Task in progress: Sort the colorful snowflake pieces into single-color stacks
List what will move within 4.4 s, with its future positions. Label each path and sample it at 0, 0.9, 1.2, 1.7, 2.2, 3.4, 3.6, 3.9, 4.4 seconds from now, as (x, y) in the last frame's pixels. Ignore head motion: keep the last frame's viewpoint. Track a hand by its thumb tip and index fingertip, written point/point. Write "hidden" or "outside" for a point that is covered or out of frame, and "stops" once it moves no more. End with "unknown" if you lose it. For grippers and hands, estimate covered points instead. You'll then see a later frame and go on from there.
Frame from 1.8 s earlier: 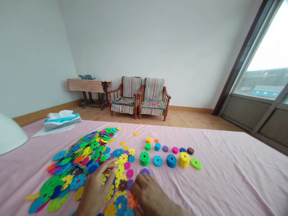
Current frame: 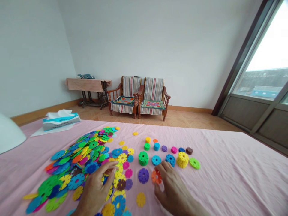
large blue snowflake piece: (119, 205) (119, 205) (119, 205) (116, 206) (127, 197) (170, 158) stops
right hand: (161, 185)/(154, 175) (159, 178)/(153, 175) (142, 205)/(135, 201) (115, 212)/(116, 199) (127, 204)/(127, 188) (172, 163)/(167, 150) (171, 164)/(166, 149) (165, 164)/(161, 156) (143, 211)/(141, 200)

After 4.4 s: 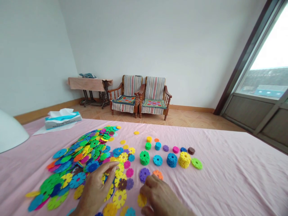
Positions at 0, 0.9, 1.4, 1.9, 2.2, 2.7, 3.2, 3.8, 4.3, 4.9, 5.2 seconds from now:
small golden-yellow snowflake piece: (142, 200) (153, 162) (150, 138) stops
large yellow snowflake piece: (123, 158) (123, 158) (123, 158) (123, 158) (123, 158) (123, 158) hidden hidden hidden (144, 153) (184, 147)
left hand: (116, 168)/(119, 166) (116, 168)/(119, 166) (116, 168)/(119, 166) (116, 168)/(119, 166) (115, 168)/(119, 166) (112, 165)/(116, 161) (108, 164)/(112, 160) stops
right hand: (145, 211)/(143, 200) (156, 168)/(152, 162) (148, 139)/(148, 135) (147, 140)/(147, 135) (147, 139)/(148, 135) (143, 160)/(139, 160) (122, 173)/(119, 159) (125, 168)/(122, 161) (123, 168)/(123, 161) (148, 158)/(144, 155) (184, 152)/(182, 147)

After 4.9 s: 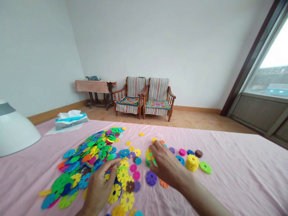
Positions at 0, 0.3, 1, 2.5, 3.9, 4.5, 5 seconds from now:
large yellow snowflake piece: (150, 155) (191, 149) (190, 173) (197, 159) (192, 159) (193, 160) (184, 160)
right hand: (154, 159)/(151, 157) (191, 154)/(189, 150) (200, 157)/(195, 157) (199, 164)/(196, 158) (195, 158)/(191, 152) (194, 161)/(189, 149) (183, 161)/(184, 166)

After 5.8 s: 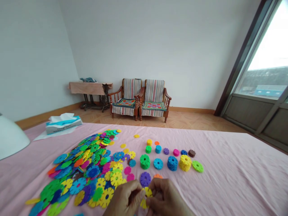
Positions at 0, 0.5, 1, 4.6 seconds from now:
large yellow snowflake piece: (145, 198) (144, 202) (144, 204) hidden
small yellow snowflake piece: (148, 192) hidden hidden (127, 133)
right hand: (142, 202)/(147, 196) (148, 210)/(150, 206) (146, 212)/(149, 209) unknown

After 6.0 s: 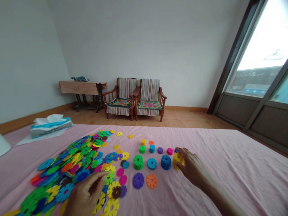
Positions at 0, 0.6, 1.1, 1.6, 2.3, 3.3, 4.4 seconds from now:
large yellow snowflake piece: (113, 189) (113, 189) (111, 191) (105, 190) outside (174, 159) (178, 159)
left hand: (105, 179)/(108, 175) (106, 178)/(108, 174) (105, 177)/(107, 173) (98, 175)/(99, 172) (101, 175)/(102, 171) stops
right hand: (178, 161)/(176, 150) (147, 196)/(141, 188) (108, 201)/(115, 186) (102, 199)/(108, 183) outside/(137, 208) (173, 163)/(170, 158) (177, 163)/(171, 153)

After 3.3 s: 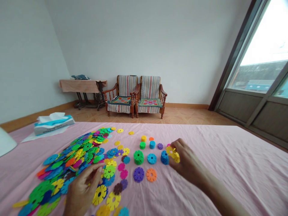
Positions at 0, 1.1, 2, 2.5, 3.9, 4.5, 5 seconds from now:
large yellow snowflake piece: (113, 200) (113, 200) (113, 200) (113, 200) (117, 202) (169, 177) (163, 179)
right hand: (172, 158)/(169, 153) (177, 158)/(171, 149) (175, 158)/(170, 148) (124, 212)/(118, 195) (125, 200)/(117, 194) (174, 172)/(165, 171) (172, 189)/(159, 178)

